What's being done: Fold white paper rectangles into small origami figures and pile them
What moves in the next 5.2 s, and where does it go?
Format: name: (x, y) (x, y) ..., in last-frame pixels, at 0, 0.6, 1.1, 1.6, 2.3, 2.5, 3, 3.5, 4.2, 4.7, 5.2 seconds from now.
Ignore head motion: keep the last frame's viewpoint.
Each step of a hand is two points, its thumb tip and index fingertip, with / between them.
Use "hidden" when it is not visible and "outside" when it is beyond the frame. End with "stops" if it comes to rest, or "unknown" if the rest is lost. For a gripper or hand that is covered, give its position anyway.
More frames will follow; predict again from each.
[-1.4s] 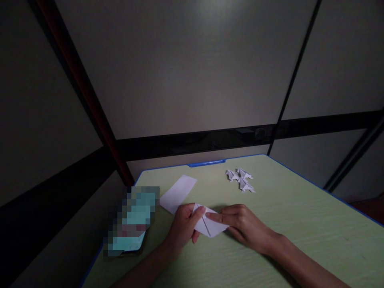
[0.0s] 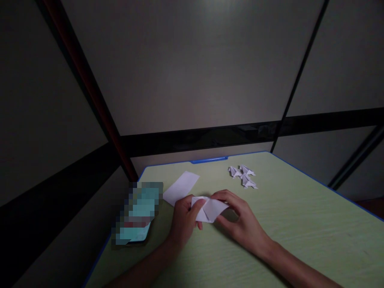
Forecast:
white folded origami paper: (209, 210) (212, 217) (218, 224) (215, 225) (218, 230) (218, 229) (217, 228) (216, 225) (210, 214) (216, 212) (218, 242)
left hand: (205, 199)/(205, 211) (209, 204)/(209, 215) (214, 210)/(211, 221) (212, 206)/(208, 221) (215, 212)/(211, 226) (215, 212)/(209, 225) (214, 210)/(206, 223) (220, 224)/(214, 221) (203, 200)/(196, 216) (211, 206)/(207, 221) (219, 215)/(216, 226)
right hand: (217, 215)/(210, 203) (224, 220)/(212, 223) (215, 210)/(220, 225) (215, 213)/(216, 229) (214, 215)/(219, 229) (213, 216)/(221, 230) (215, 215)/(220, 230) (214, 213)/(220, 227) (221, 209)/(229, 218) (227, 190)/(235, 203) (216, 204)/(228, 217)

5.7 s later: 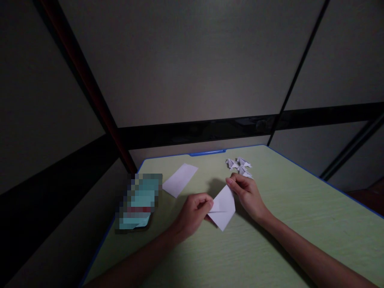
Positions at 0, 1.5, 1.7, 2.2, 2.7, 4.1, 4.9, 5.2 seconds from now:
white folded origami paper: (222, 209) (215, 212) (208, 202) (201, 195) (209, 210) (214, 211) (209, 205) (211, 206)
left hand: (214, 202)/(213, 211) (211, 198)/(203, 209) (201, 189)/(195, 202) (190, 183)/(185, 195) (208, 193)/(201, 204) (215, 200)/(209, 211) (208, 195)/(200, 207) (210, 197)/(203, 209)
right hand: (225, 180)/(234, 190) (215, 201)/(217, 210) (220, 196)/(223, 204) (231, 178)/(232, 182) (218, 216)/(211, 219) (213, 198)/(222, 206) (211, 198)/(211, 193) (211, 195)/(218, 202)

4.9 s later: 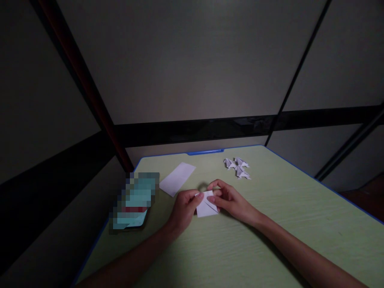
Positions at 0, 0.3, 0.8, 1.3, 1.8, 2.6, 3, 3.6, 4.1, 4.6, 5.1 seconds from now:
white folded origami paper: (206, 205) (208, 206) (208, 206) (207, 206) (207, 204) (204, 199) (211, 207) (207, 203) (200, 196) (209, 201) (212, 198)
left hand: (205, 195)/(197, 207) (207, 197)/(199, 209) (206, 195)/(198, 209) (206, 195)/(198, 208) (206, 194)/(202, 208) (203, 188)/(200, 205) (209, 196)/(205, 211) (206, 193)/(201, 207) (194, 186)/(192, 202) (205, 192)/(205, 208) (202, 187)/(209, 208)
right hand: (208, 199)/(208, 193) (208, 195)/(215, 202) (210, 192)/(216, 203) (207, 197)/(214, 208) (208, 194)/(212, 202) (207, 193)/(218, 205) (211, 193)/(217, 203) (210, 193)/(214, 201) (209, 195)/(214, 204) (215, 185)/(216, 197) (214, 191)/(217, 194)

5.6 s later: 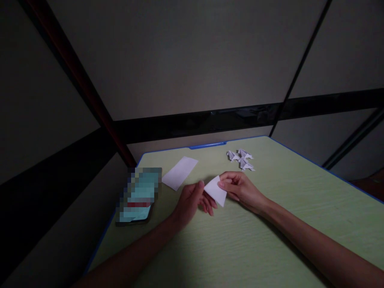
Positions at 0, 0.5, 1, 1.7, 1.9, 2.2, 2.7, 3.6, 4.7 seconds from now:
white folded origami paper: (215, 190) (214, 188) (213, 185) (214, 188) (211, 190) (210, 183) (217, 199) (211, 189) (216, 190)
left hand: (205, 180)/(213, 204) (206, 181)/(212, 198) (208, 185)/(210, 190) (206, 182)/(209, 185) (215, 193)/(208, 192) (211, 187)/(208, 178) (210, 190)/(205, 183) (207, 186)/(206, 177) (211, 193)/(210, 177)
right hand: (217, 184)/(217, 186) (216, 183)/(222, 195) (218, 181)/(219, 191) (213, 196)/(216, 198) (214, 191)/(213, 201) (215, 183)/(214, 193) (213, 199)/(216, 197) (212, 193)/(207, 176) (220, 175)/(218, 184)

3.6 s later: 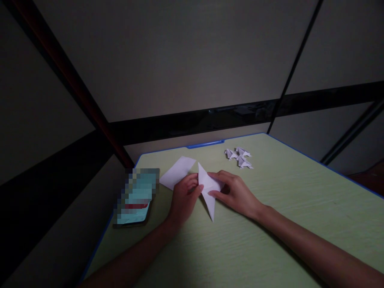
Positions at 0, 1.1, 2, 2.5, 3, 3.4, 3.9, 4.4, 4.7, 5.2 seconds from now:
white folded origami paper: (208, 189) (213, 190) (210, 188) (211, 191) (210, 197) (213, 198) (209, 198) (212, 203) (215, 197) (210, 195)
left hand: (205, 185)/(204, 176) (208, 193)/(208, 176) (203, 186)/(204, 180) (205, 187)/(208, 184) (203, 189)/(210, 187) (208, 190)/(210, 192) (207, 190)/(206, 189) (211, 200)/(208, 189) (211, 195)/(212, 185) (207, 188)/(205, 184)
right hand: (210, 192)/(205, 175) (217, 174)/(216, 183) (216, 179)/(219, 184) (218, 181)/(217, 180) (220, 183)/(219, 179) (222, 185)/(221, 185) (216, 190)/(212, 180) (211, 197)/(210, 191) (213, 190)/(215, 186) (220, 180)/(214, 173)

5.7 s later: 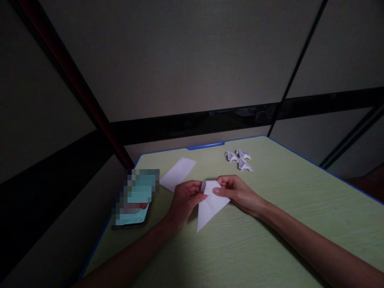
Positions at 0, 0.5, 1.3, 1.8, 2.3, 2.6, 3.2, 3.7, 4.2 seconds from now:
white folded origami paper: (211, 202) (211, 204) (209, 203) (211, 204) (212, 206) (212, 206) (211, 206) (212, 210) (209, 206)
right hand: (213, 193)/(217, 192) (215, 184)/(216, 195) (213, 188)/(215, 194) (212, 186)/(213, 193) (212, 191)/(208, 194) (212, 189)/(210, 191) (211, 192)/(211, 194) (211, 191)/(209, 193) (212, 197)/(204, 188)

